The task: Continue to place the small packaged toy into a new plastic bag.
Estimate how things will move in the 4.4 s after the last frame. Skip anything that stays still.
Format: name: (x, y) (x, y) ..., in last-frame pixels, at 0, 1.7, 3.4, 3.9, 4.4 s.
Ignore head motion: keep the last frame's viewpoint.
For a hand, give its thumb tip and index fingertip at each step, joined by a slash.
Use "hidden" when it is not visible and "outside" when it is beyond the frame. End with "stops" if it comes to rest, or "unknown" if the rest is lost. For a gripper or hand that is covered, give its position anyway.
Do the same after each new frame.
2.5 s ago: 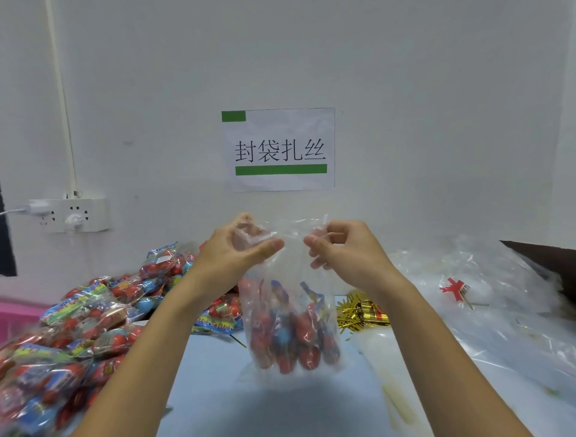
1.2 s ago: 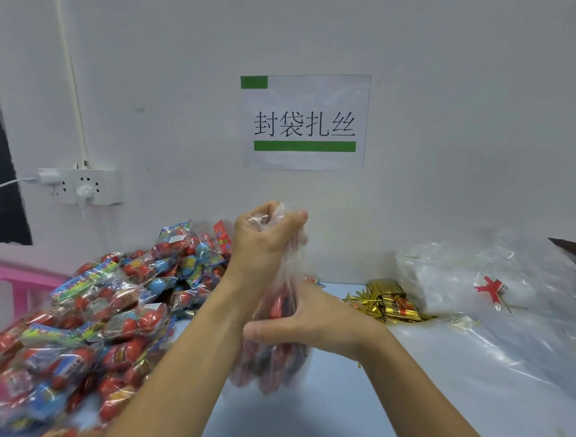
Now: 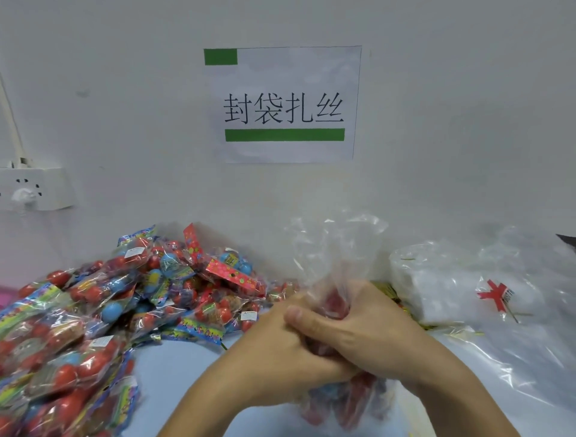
clear plastic bag filled with toys: (344, 374) (378, 371) (375, 298) (326, 333) (333, 313)
left hand: (348, 355)/(353, 319) (384, 394)/(371, 283) (368, 306)/(349, 246) unknown
right hand: (283, 309)/(302, 315) (344, 251)/(392, 291) (432, 248)/(471, 263) (328, 237)/(360, 273) (368, 230)/(390, 270)

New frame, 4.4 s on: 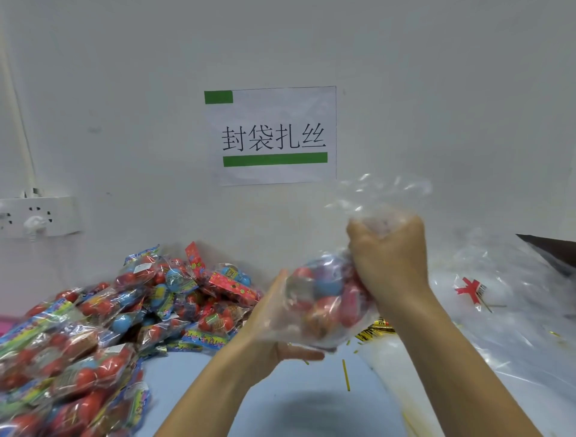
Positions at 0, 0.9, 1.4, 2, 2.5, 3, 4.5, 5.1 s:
clear plastic bag filled with toys: (326, 297) (328, 326) (351, 351) (302, 369) (270, 351) (299, 325) (260, 325) (268, 325)
gold twist tie: (346, 375) (346, 375) (346, 375) (346, 375) (346, 375) hidden (346, 383) (329, 295)
left hand: (321, 295)/(332, 287) (303, 265)/(341, 288) (345, 269)/(357, 270) (302, 240)/(310, 238) (247, 218)/(260, 226) (305, 263)/(303, 259) (260, 259)/(263, 267) (273, 261)/(278, 267)
right hand: (349, 226)/(367, 252) (318, 244)/(346, 265) (321, 274)/(328, 289) (278, 304)/(298, 304) (247, 285)/(245, 293) (293, 268)/(286, 281) (361, 384)/(348, 369) (340, 300)/(333, 267)

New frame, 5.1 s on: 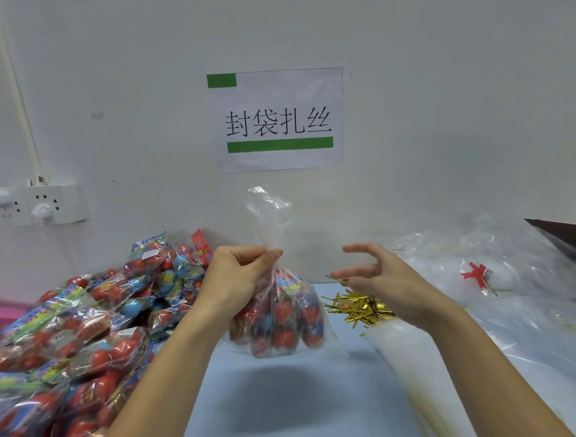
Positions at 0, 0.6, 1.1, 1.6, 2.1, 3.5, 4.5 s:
clear plastic bag filled with toys: (277, 308) (295, 309) (295, 310) (296, 311) (296, 313) (315, 326) (314, 314)
gold twist tie: (337, 279) (303, 261) (302, 259) (308, 264) (309, 261) (302, 271) (311, 264)
left hand: (281, 246)/(286, 251) (301, 252)/(307, 252) (299, 252)/(306, 252) (300, 251)/(308, 251) (302, 253)/(310, 252) (302, 250)/(320, 258) (310, 257)/(310, 265)
right hand: (348, 284)/(340, 252) (312, 270)/(317, 239) (300, 266)/(311, 233) (306, 272)/(307, 237) (304, 267)/(303, 242) (304, 265)/(306, 240) (311, 258)/(322, 231)

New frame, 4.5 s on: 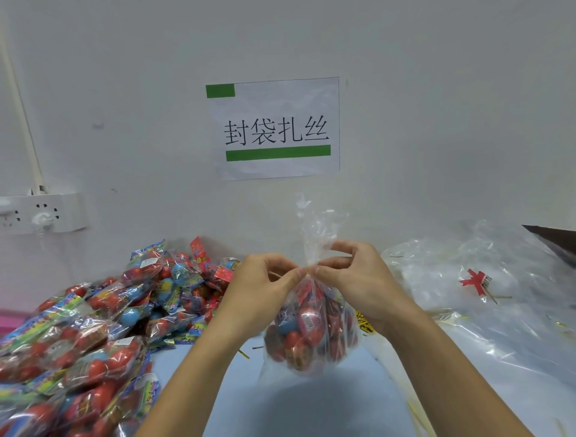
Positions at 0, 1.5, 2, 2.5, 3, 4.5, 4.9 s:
clear plastic bag filled with toys: (311, 323) (305, 332) (300, 340) (314, 336) (315, 337) (321, 322) (319, 322)
gold twist tie: (308, 273) (304, 284) (298, 289) (299, 282) (307, 285) (312, 268) (313, 270)
left hand: (306, 265)/(306, 273) (303, 279)/(306, 284) (288, 279)/(289, 297) (288, 282)/(301, 290) (299, 283)/(307, 282) (310, 275)/(315, 272) (308, 272)/(309, 271)
right hand: (308, 267)/(319, 239) (310, 281)/(310, 252) (301, 287)/(303, 260) (318, 282)/(312, 256) (316, 282)/(312, 257) (324, 269)/(320, 241) (322, 269)/(321, 241)

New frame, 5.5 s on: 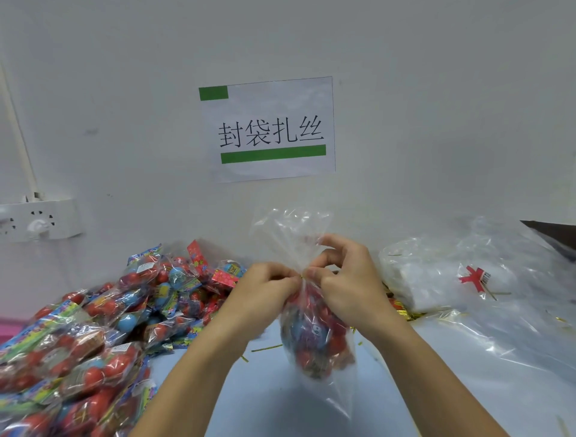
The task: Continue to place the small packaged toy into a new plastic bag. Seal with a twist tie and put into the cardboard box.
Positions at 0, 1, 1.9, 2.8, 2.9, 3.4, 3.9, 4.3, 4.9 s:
clear plastic bag filled with toys: (315, 328) (314, 325) (330, 305) (309, 272) (316, 273) (433, 260) outside outside hidden
gold twist tie: (301, 278) (301, 274) (332, 254) (320, 232) (327, 231) hidden hidden hidden hidden
left hand: (295, 281)/(302, 295) (297, 276)/(313, 284) (312, 259)/(319, 258) (287, 245)/(276, 257) (289, 246)/(291, 255) (337, 323)/(336, 320) (372, 362)/(386, 330) (381, 379)/(381, 354) (350, 381)/(356, 370)
right hand: (306, 270)/(306, 243) (310, 266)/(307, 236) (337, 255)/(342, 228) (304, 280)/(302, 254) (312, 276)/(310, 252) (425, 244)/(421, 251) outside/(534, 184) (489, 221)/(475, 211) (530, 321)/(503, 303)

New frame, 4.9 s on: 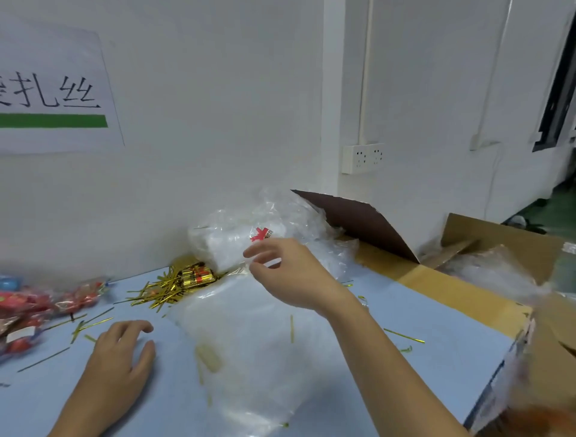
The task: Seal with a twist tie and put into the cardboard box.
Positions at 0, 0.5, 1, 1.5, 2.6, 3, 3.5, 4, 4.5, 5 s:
empty clear plastic bag: hidden (254, 355) (245, 347) (168, 364) (146, 362) (148, 360) (161, 347) (152, 337) (168, 329) (156, 335)
left hand: (147, 353)/(152, 341) (155, 337)/(158, 325) (142, 338)/(154, 329) (131, 313)/(142, 338) (126, 329)/(137, 329) (147, 320)/(132, 345) (137, 332)/(108, 351) (113, 321)/(106, 326) (163, 339)/(158, 314) (121, 333)/(126, 305)
right hand: (251, 260)/(240, 252) (211, 311)/(229, 278) (216, 312)/(218, 316) (164, 320)/(151, 323) (147, 335)/(146, 309) (139, 338)/(128, 335) (192, 300)/(183, 307) (166, 321)/(174, 283) (178, 329)/(184, 336) (186, 315)/(181, 299)

